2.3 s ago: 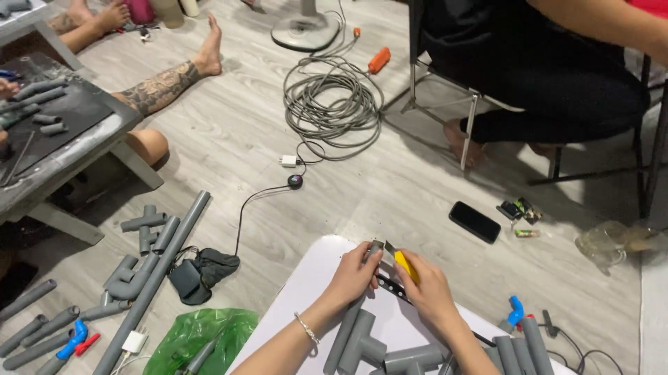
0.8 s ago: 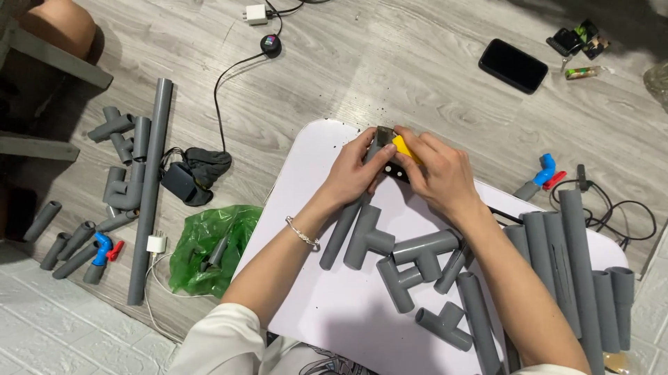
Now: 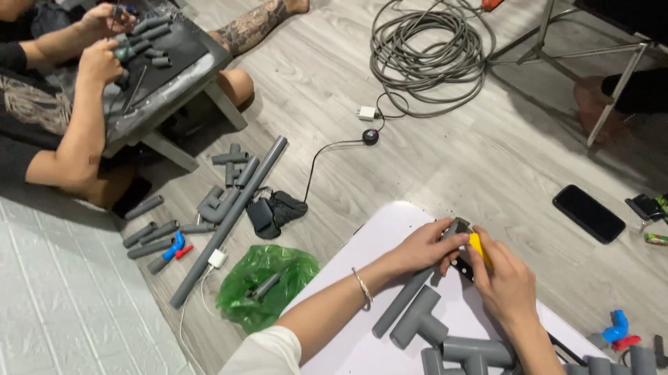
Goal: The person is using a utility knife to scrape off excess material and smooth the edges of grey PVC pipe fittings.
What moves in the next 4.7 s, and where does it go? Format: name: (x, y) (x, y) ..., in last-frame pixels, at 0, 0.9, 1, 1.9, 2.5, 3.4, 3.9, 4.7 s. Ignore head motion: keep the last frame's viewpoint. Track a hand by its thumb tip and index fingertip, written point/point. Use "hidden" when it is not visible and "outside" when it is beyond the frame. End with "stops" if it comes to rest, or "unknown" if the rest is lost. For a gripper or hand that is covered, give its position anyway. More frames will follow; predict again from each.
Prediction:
left hand: (464, 238)/(463, 243) (450, 220)/(460, 239) (449, 223)/(460, 238) (462, 244)/(472, 237) (467, 245)/(462, 237) (468, 242)/(463, 239) (452, 236)/(462, 238) (467, 247)/(464, 232)
right hand: (473, 252)/(476, 229) (479, 246)/(486, 227) (476, 246)/(483, 227) (468, 249)/(476, 228) (469, 250)/(475, 233) (469, 250)/(473, 234) (481, 243)/(489, 226) (466, 250)/(470, 232)

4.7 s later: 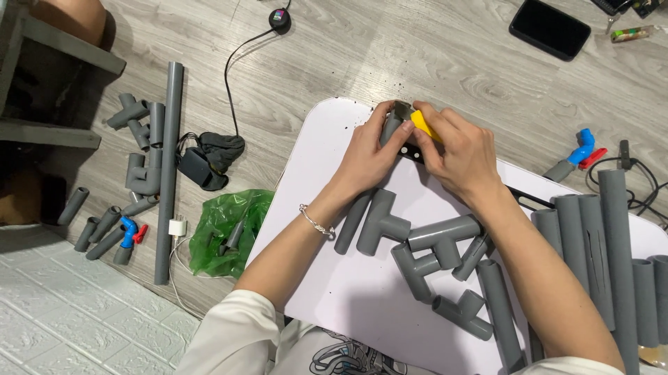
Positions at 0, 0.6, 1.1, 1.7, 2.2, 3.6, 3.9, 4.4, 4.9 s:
left hand: (412, 127)/(407, 108) (411, 125)/(406, 109) (410, 124)/(406, 108) (410, 122)/(404, 107) (386, 120)/(400, 100) (402, 124)/(409, 108) stops

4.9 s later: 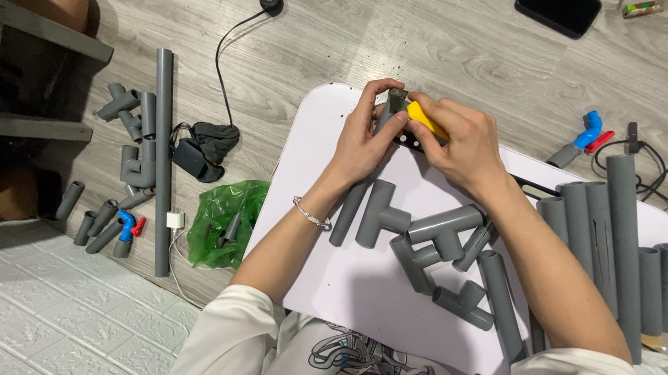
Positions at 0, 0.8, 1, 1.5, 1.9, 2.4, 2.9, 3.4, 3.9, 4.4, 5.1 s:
left hand: (403, 113)/(401, 84) (402, 112)/(396, 88) (402, 109)/(397, 87) (402, 107)/(396, 95) (388, 112)/(391, 90) (404, 116)/(396, 87) (404, 116)/(396, 89) (404, 114)/(397, 89) (402, 115)/(393, 91) stops
right hand: (411, 122)/(410, 98) (412, 121)/(411, 97) (414, 120)/(413, 96) (417, 111)/(417, 84) (411, 121)/(414, 95) (411, 122)/(412, 99) (413, 123)/(412, 102) (411, 121)/(412, 100) (412, 122)/(412, 98) (411, 124)/(411, 102) (415, 122)/(415, 99)

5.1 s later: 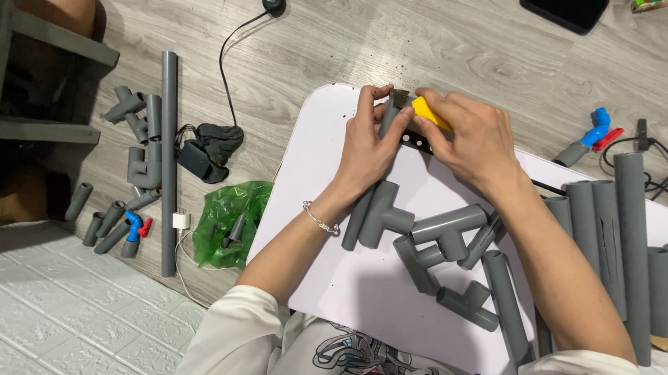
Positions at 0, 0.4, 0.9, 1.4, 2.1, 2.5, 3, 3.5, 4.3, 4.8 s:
yellow utility knife: (427, 111) (426, 119) (458, 90) (433, 111) (429, 114) (427, 114) (433, 110) (426, 117) stops
left hand: (409, 111)/(394, 91) (407, 116)/(394, 90) (399, 106)/(395, 85) (390, 111)/(391, 82) (402, 111)/(393, 86) (403, 111)/(396, 85) (408, 108)/(399, 88) (406, 117)/(397, 82) stops
right hand: (418, 120)/(418, 96) (416, 126)/(416, 104) (446, 88)/(454, 58) (418, 117)/(422, 90) (417, 120)/(419, 96) (416, 120)/(418, 96) (426, 113)/(427, 86) (419, 122)/(422, 90) stops

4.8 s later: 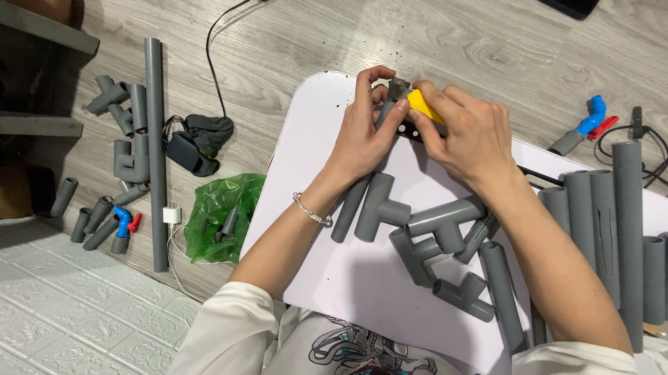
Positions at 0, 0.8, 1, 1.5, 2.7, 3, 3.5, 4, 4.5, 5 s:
yellow utility knife: (423, 105) (421, 105) (422, 104) (421, 107) (424, 104) (438, 94) (420, 105) stops
right hand: (415, 111)/(419, 83) (413, 110)/(415, 85) (415, 110)/(415, 86) (414, 113)/(414, 90) (414, 108)/(416, 81) (427, 96)/(430, 69) (412, 110)/(414, 79) stops

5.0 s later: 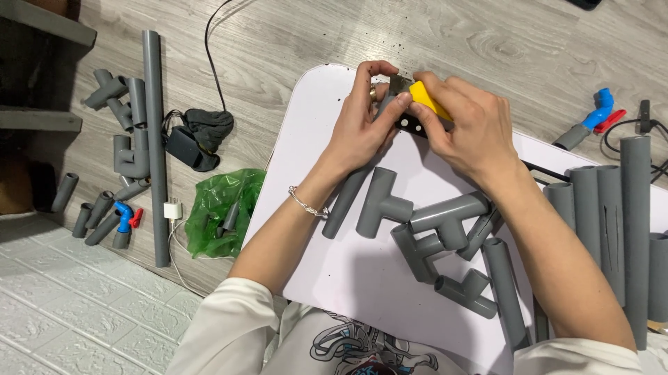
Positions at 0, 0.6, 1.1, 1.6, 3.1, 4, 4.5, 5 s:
yellow utility knife: (424, 98) (424, 101) (423, 98) (423, 96) (424, 96) (423, 98) (424, 98) (443, 87)
left hand: (405, 98)/(395, 72) (406, 100)/(393, 69) (405, 97)/(394, 67) (403, 96)/(394, 72) (403, 95)/(405, 84) (405, 96)/(404, 84) (406, 96)/(402, 90) (405, 95)/(405, 92)
right hand: (416, 103)/(416, 76) (417, 106)/(416, 81) (416, 105)/(416, 78) (415, 101)/(415, 71) (417, 104)/(419, 68) (417, 107)/(418, 74) (417, 107)/(417, 75) (432, 94)/(439, 61)

